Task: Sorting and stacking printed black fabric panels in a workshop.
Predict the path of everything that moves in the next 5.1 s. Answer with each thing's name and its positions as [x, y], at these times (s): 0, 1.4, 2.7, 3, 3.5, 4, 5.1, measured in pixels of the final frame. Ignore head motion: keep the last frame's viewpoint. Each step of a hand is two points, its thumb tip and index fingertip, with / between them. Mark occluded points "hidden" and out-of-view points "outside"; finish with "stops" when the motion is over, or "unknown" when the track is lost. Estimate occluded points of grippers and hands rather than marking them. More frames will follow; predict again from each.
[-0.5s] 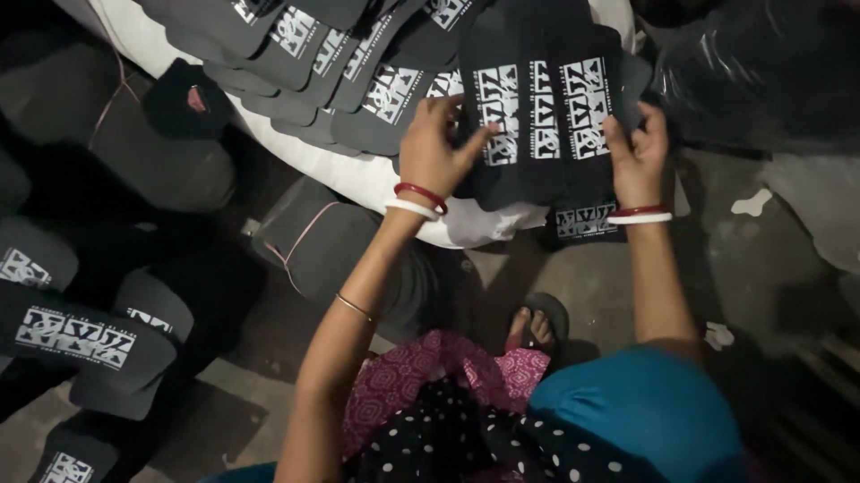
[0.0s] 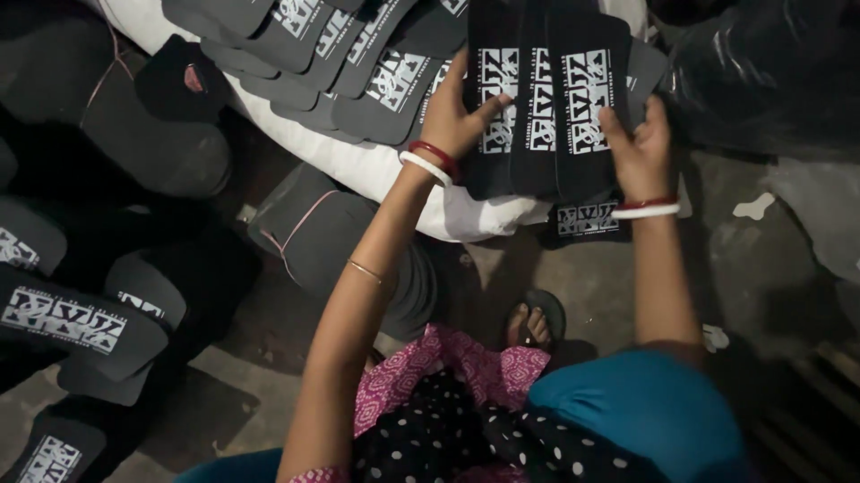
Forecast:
bunch of black fabric panels with white print: [554, 102] [553, 109] [576, 128] [573, 128] [618, 131] [636, 155] [461, 128]
left hand: [507, 96]/[475, 43] [506, 95]/[491, 66] [493, 120]/[453, 89] [491, 139]/[442, 83] [537, 160]/[489, 99] [519, 183]/[502, 149] [401, 173]/[393, 159]
right hand: [604, 111]/[620, 89] [584, 116]/[592, 87] [657, 157]/[660, 121] [632, 168]/[631, 142] [688, 154]/[695, 116] [709, 175]/[712, 145] [546, 50]/[557, 20]

